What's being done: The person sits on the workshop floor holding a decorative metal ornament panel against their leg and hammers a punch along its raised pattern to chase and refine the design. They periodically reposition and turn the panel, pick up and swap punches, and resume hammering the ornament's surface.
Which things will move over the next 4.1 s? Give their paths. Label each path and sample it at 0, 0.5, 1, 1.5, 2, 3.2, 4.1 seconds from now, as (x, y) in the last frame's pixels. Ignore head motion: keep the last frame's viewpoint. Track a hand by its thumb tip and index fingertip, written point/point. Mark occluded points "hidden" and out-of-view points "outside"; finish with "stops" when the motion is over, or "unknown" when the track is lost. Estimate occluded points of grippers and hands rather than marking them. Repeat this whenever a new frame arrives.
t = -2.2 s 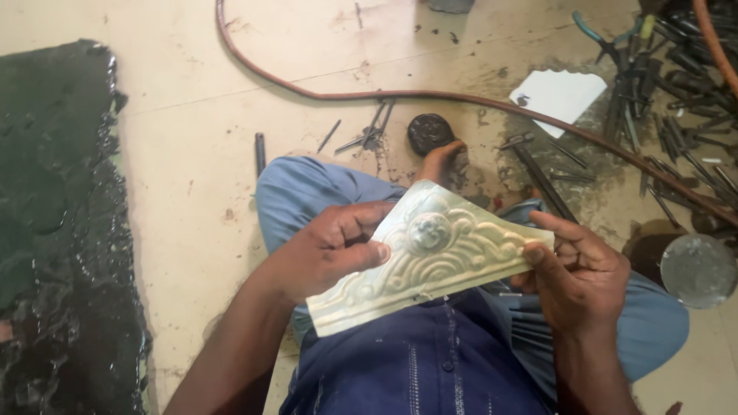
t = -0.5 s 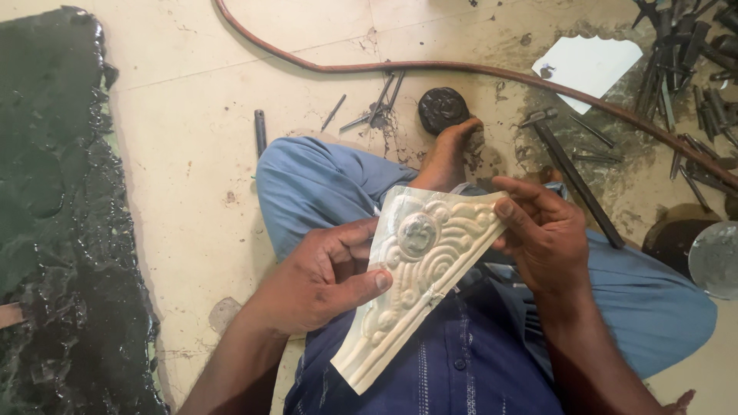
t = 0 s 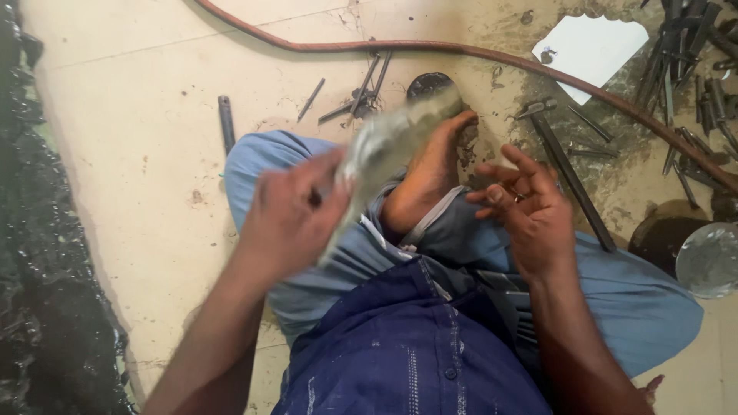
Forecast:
embossed metal ornament panel: (381, 156) (418, 81) (431, 81) (433, 63) (506, 42) (438, 117) (434, 109)
left hand: (347, 191)/(358, 158) (424, 128)/(428, 99) (417, 135)/(423, 91) (443, 112)/(422, 48) (312, 27)/(302, 19) (429, 104)/(413, 81) (293, 83)/(301, 75)
right hand: (495, 190)/(503, 154) (498, 140)/(499, 127) (453, 107)/(465, 99) (465, 59)/(465, 40) (586, 10)/(590, 25) (443, 93)/(445, 68) (427, 113)/(423, 85)

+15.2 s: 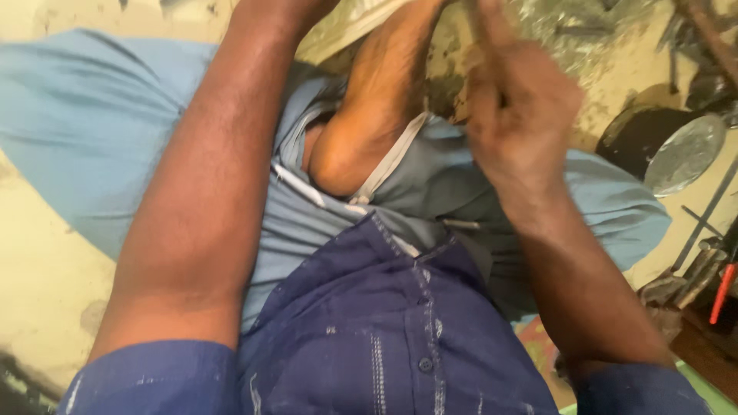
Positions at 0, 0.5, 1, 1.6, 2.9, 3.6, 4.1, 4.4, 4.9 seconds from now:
embossed metal ornament panel: (352, 23) (352, 23) (352, 23) outside hidden outside outside (600, 384) (570, 352)
dark-handled chasing hammer: (484, 46) (584, 28) (583, 67) (582, 110) stops
right hand: (492, 58)/(499, 1) (564, 72)/(601, 21) (481, 62)/(489, 5) (336, 20)/outside outside outside (709, 287)/(722, 206) (673, 263)/(675, 197) (692, 279)/(670, 196)

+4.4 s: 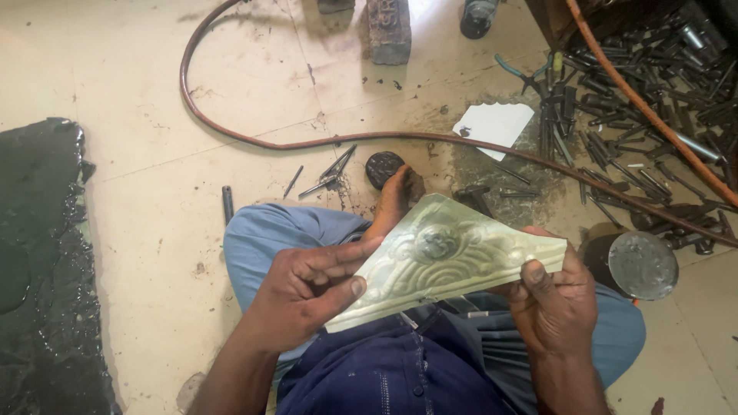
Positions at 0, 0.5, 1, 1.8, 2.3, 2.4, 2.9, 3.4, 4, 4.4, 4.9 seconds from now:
embossed metal ornament panel: (441, 261) (433, 256) (423, 260) (406, 265) (426, 207) (458, 155) (388, 167) (389, 175) (394, 182) (394, 182) (397, 123)
round black anvil block: (384, 169) (384, 169) (384, 169) (384, 169) (384, 169) (384, 169) hidden hidden hidden hidden (427, 114)
left hand: (360, 287)/(377, 245) (357, 276)/(371, 242) (352, 293)/(367, 252) (346, 316)/(360, 266) (372, 253)/(375, 226) (358, 205)/(361, 186) (362, 176)/(358, 168) (378, 190)/(371, 163) (387, 176)/(373, 161) (388, 175)/(375, 159) (359, 122)/(342, 121)
right hand: (536, 263)/(530, 235) (536, 262)/(521, 231) (507, 243)/(492, 215) (481, 233)/(470, 207) (449, 222)/(447, 213) (470, 188)/(469, 180) (418, 186)/(397, 177) (409, 177)/(406, 151) (400, 172)/(402, 154) (395, 175)/(395, 155) (414, 102)/(427, 95)

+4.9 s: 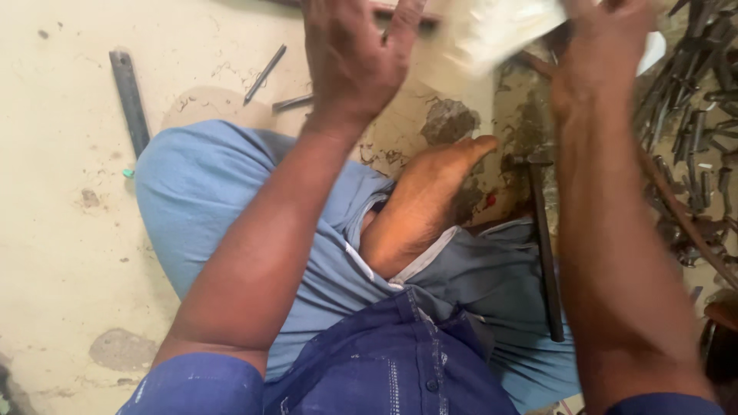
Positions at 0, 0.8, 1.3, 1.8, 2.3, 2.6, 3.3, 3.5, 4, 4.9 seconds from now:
embossed metal ornament panel: (490, 32) (443, 85) (451, 73) (445, 67) (435, 95) stops
dark-handled chasing hammer: (545, 244) (545, 244) (545, 244) (545, 244) (545, 244) (545, 244) (560, 270) (560, 270) (557, 270) (547, 264)
left hand: (426, 6)/outside (412, 90)/(423, 49) (425, 92)/(409, 67) (425, 105)/(400, 70) (366, 95)/(357, 39) (373, 102)/(369, 50) (446, 228)/(441, 199) (448, 230)/(440, 205) (443, 216)/(425, 205) (446, 196)/(454, 180)
right hand: outside (449, 113)/(472, 96) (430, 105)/(461, 74) (422, 97)/(462, 56) (502, 188)/(529, 145) (536, 211)/(548, 183) (515, 187)/(524, 168) (511, 192)/(520, 171) (514, 191)/(523, 169) (717, 149)/(734, 137)

